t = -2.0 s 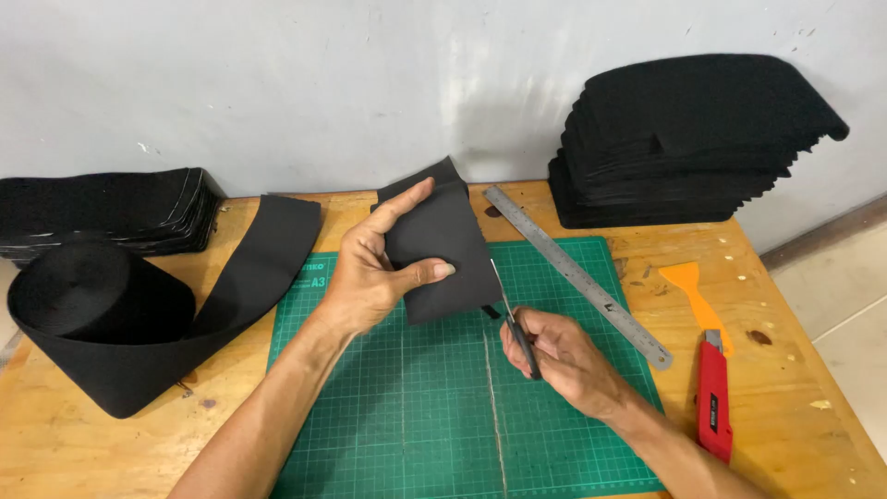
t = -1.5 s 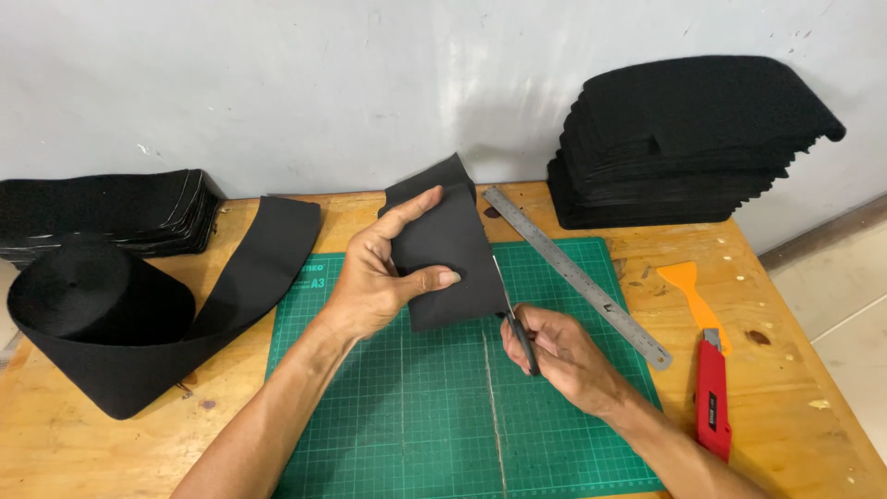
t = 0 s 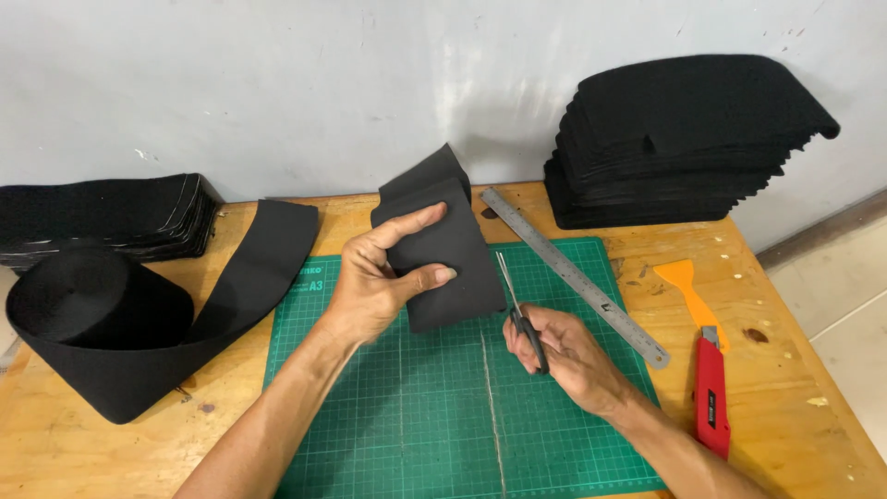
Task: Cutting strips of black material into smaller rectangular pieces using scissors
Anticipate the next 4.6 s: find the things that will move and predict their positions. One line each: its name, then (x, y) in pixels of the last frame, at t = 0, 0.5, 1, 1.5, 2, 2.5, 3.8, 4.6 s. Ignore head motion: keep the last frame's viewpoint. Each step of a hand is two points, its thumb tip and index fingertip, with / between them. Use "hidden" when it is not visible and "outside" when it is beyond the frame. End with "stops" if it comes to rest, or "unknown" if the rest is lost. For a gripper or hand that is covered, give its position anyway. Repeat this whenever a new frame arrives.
black rectangular fabric piece: (441, 245) (447, 252) (452, 251) (457, 257) (454, 256) (429, 263) (415, 230) (415, 230)
black-handled scissors: (518, 315) (514, 315) (517, 319) (520, 313) (519, 313) (529, 290) (508, 312) (512, 308)
left hand: (450, 275)/(441, 212) (456, 280)/(448, 218) (462, 289)/(451, 219) (469, 300)/(461, 229) (470, 299)/(462, 228) (454, 298)/(441, 236) (500, 308)/(471, 249) (469, 305)/(456, 260)
right hand: (538, 330)/(525, 362) (511, 339)/(522, 359) (500, 343)/(514, 359) (499, 335)/(518, 354) (500, 335)/(521, 357) (511, 317)/(547, 309) (493, 346)/(542, 295) (499, 339)/(554, 294)

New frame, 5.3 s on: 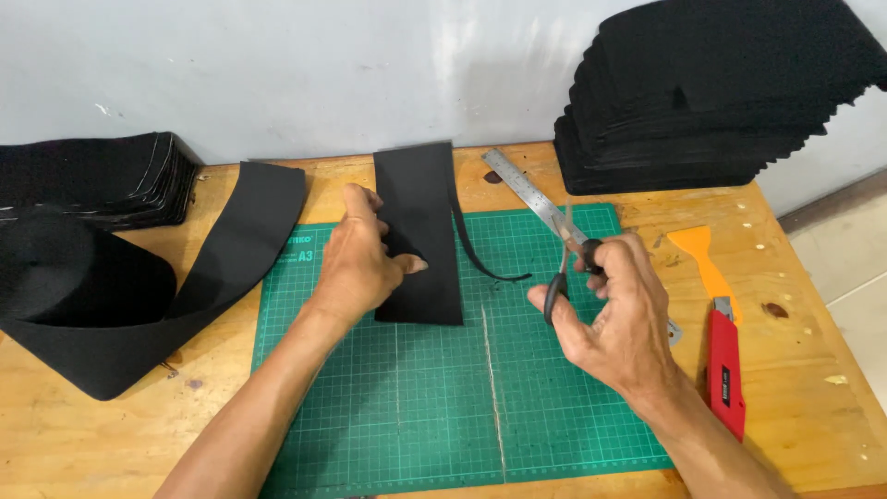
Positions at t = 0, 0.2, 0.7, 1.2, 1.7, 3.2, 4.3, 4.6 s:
black rectangular fabric piece: (420, 233) (421, 233) (421, 224) (429, 210) (425, 205) (436, 221) (456, 239) (464, 246)
black-handled scissors: (568, 256) (579, 257) (646, 248) (560, 274) (527, 297) (522, 299) (529, 303) (533, 293)
left hand: (418, 271)/(376, 209) (416, 257)/(391, 219) (428, 253)/(380, 197) (421, 222)/(388, 168) (420, 210)/(413, 186) (456, 251)/(451, 197) (472, 274)/(471, 214) (481, 281)/(482, 220)
right hand: (535, 288)/(579, 274) (541, 287)/(581, 268) (599, 265)/(618, 240) (552, 302)/(544, 326) (525, 325)/(519, 344) (518, 330)/(531, 351) (522, 330)/(530, 349) (524, 320)/(534, 347)

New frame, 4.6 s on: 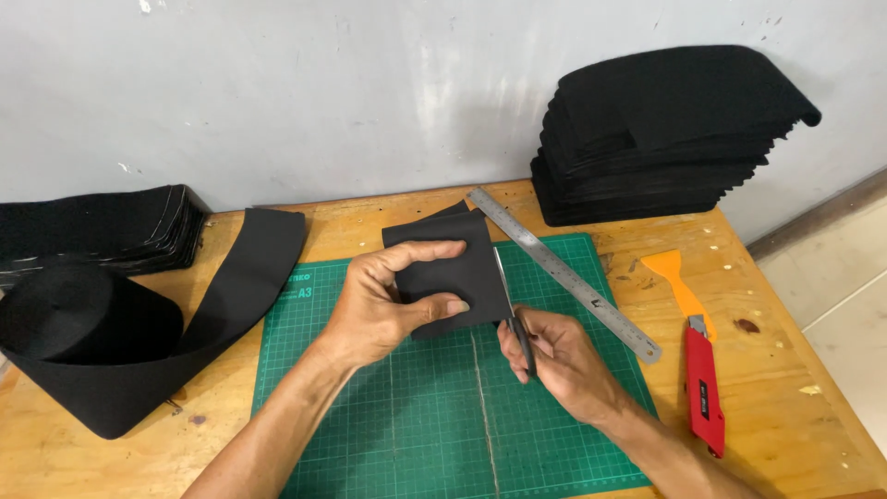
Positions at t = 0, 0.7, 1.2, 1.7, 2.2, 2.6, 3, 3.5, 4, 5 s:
black rectangular fabric piece: (446, 273) (454, 277) (460, 280) (423, 246) (410, 237) (422, 244) (423, 245) (429, 250) (446, 261) (446, 263)
black-handled scissors: (513, 315) (514, 314) (559, 289) (539, 304) (509, 325) (513, 324) (513, 324) (512, 320) (520, 326) (517, 316)
left hand: (463, 305)/(462, 250) (467, 312)/(465, 255) (473, 305)/(476, 259) (438, 273)/(428, 228) (426, 258)/(413, 215) (437, 268)/(427, 223) (439, 271)/(428, 225) (442, 277)/(433, 229) (457, 289)/(450, 240) (457, 295)/(452, 244)
right hand: (506, 340)/(516, 365) (506, 337)/(514, 361) (522, 322)/(533, 301) (523, 342)/(517, 335) (499, 350)/(494, 361) (505, 342)/(516, 367) (505, 348)/(519, 366) (502, 344)/(521, 371) (504, 339)/(488, 351) (505, 336)/(506, 356)

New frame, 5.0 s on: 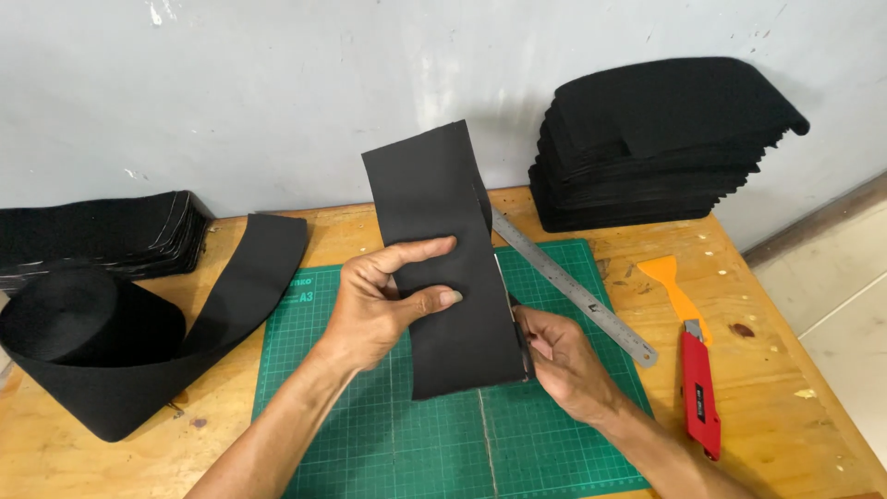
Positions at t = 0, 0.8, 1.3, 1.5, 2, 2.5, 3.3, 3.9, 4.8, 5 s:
black rectangular fabric piece: (446, 266) (450, 272) (456, 281) (463, 286) (458, 279) (450, 305) (457, 319) (459, 323) (471, 339) (472, 338)
black-handled scissors: (516, 319) (519, 320) (523, 316) (524, 307) (533, 310) (525, 310) (511, 319) (514, 321) stops
left hand: (456, 297)/(452, 248) (462, 304)/(457, 251) (469, 313)/(469, 263) (472, 317)/(472, 263) (469, 306)/(464, 257) (449, 287)/(440, 239) (462, 300)/(452, 244) (465, 303)/(452, 244) (477, 319)/(470, 259) (475, 320)/(468, 258)
right hand: (504, 338)/(504, 358) (509, 344)/(511, 361) (514, 340)/(532, 360) (514, 324)/(530, 362) (512, 347)/(503, 325) (520, 331)/(528, 350) (508, 332)/(508, 363) (508, 334)/(523, 370) stops

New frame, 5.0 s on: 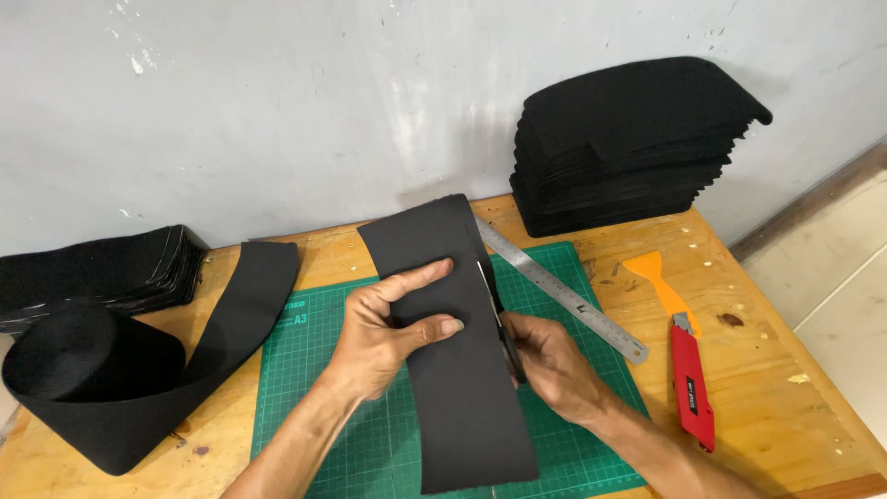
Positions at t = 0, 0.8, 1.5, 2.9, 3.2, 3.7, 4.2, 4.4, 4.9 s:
black rectangular fabric piece: (456, 347) (462, 363) (455, 367) (463, 378) (462, 377) (463, 379) (465, 379) (465, 380) (426, 355)
black-handled scissors: (500, 324) (507, 312) (500, 330) (506, 314) (504, 312) (508, 313) (507, 313) (506, 312) (529, 293)
left hand: (457, 328)/(447, 269) (469, 342)/(464, 282) (447, 312)/(440, 268) (464, 339)/(464, 290) (464, 339)/(464, 290) (467, 345)/(469, 296) (464, 342)/(466, 293) (466, 343)/(467, 294) (433, 316)/(432, 273)
right hand: (497, 336)/(510, 370) (501, 329)/(514, 363) (510, 348)/(466, 350) (504, 330)/(506, 363) (511, 337)/(513, 367) (504, 328)/(504, 359) (503, 328)/(512, 361) (502, 328)/(515, 362) (513, 311)/(519, 330)

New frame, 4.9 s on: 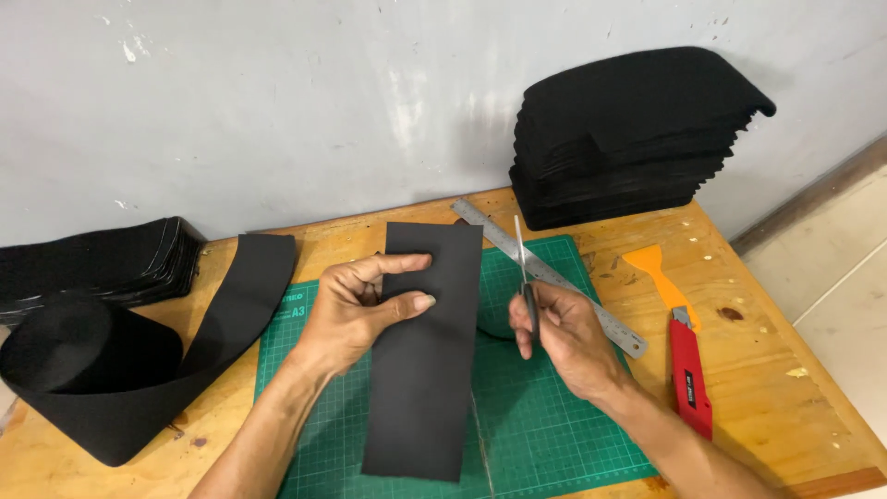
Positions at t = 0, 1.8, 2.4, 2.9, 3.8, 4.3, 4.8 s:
black rectangular fabric piece: (424, 349) (380, 290) (394, 274) (421, 274) (367, 251) (370, 249) (377, 255)
black-handled scissors: (527, 287) (884, 410) (516, 255) (488, 270) (473, 303) (467, 315) (471, 316)
left hand: (430, 311)/(430, 267) (375, 270)/(366, 257) (379, 267)/(372, 248) (417, 284)/(405, 243) (369, 255)/(347, 213) (380, 264)/(363, 221) (391, 271)/(375, 226)
right hand: (511, 305)/(517, 324) outside (501, 275)/(513, 296) (467, 303)/(491, 279) (470, 322)/(477, 341) (463, 338)/(476, 351) (462, 341)/(477, 351)

